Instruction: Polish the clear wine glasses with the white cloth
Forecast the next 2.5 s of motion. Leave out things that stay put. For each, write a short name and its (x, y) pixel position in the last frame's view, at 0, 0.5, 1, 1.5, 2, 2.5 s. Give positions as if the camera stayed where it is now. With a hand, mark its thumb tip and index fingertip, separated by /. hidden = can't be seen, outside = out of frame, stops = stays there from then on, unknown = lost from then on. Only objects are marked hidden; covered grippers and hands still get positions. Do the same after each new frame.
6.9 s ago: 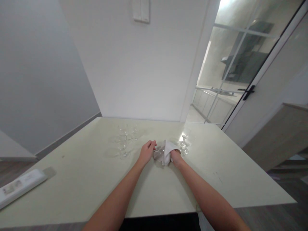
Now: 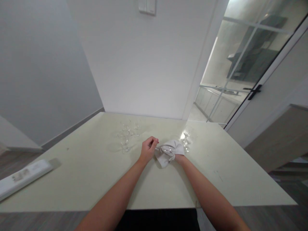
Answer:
clear wine glass: (164, 151) (164, 150) (164, 150) (167, 148) (166, 148) (166, 146)
left hand: (157, 140)/(158, 145) (157, 140)/(158, 145) (156, 138)/(158, 144) (160, 140)/(158, 146) (163, 150)/(159, 149) (165, 150)/(163, 146)

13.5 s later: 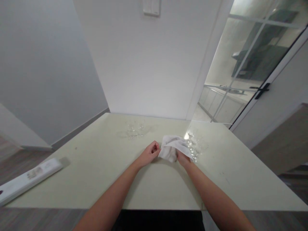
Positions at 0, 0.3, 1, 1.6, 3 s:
white cloth: hidden (172, 147) (170, 155) (176, 141) (166, 158)
clear wine glass: (165, 151) (165, 150) (166, 153) (168, 151) (159, 147)
left hand: (162, 150)/(158, 151) (161, 150)/(159, 151) (159, 145)/(155, 150) (162, 149)/(162, 154) (159, 148)/(158, 137)

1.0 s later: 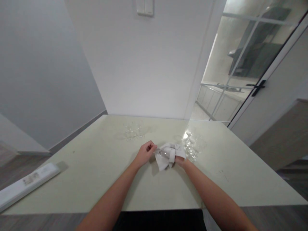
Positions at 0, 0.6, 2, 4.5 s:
white cloth: (169, 155) (174, 140) (165, 158) (161, 156)
clear wine glass: (164, 153) (166, 151) (157, 148) (165, 128)
left hand: (157, 146)/(153, 150) (161, 149)/(161, 155) (157, 149)/(156, 138) (171, 131)/(164, 122)
right hand: (166, 149)/(164, 150) (168, 146)/(168, 142) (164, 158)/(159, 156) (158, 154)/(155, 154)

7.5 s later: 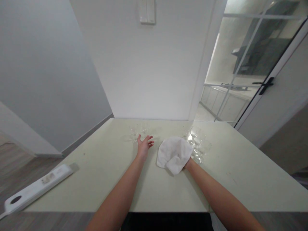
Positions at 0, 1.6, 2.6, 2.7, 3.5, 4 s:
clear wine glass: (143, 135) (167, 149) (166, 149) (167, 148) (167, 150) (170, 154)
left hand: (150, 136)/(141, 135) (162, 146)/(160, 146) (160, 140)/(160, 147) (163, 144)/(162, 144) (158, 141)/(160, 146) (160, 144)/(163, 149)

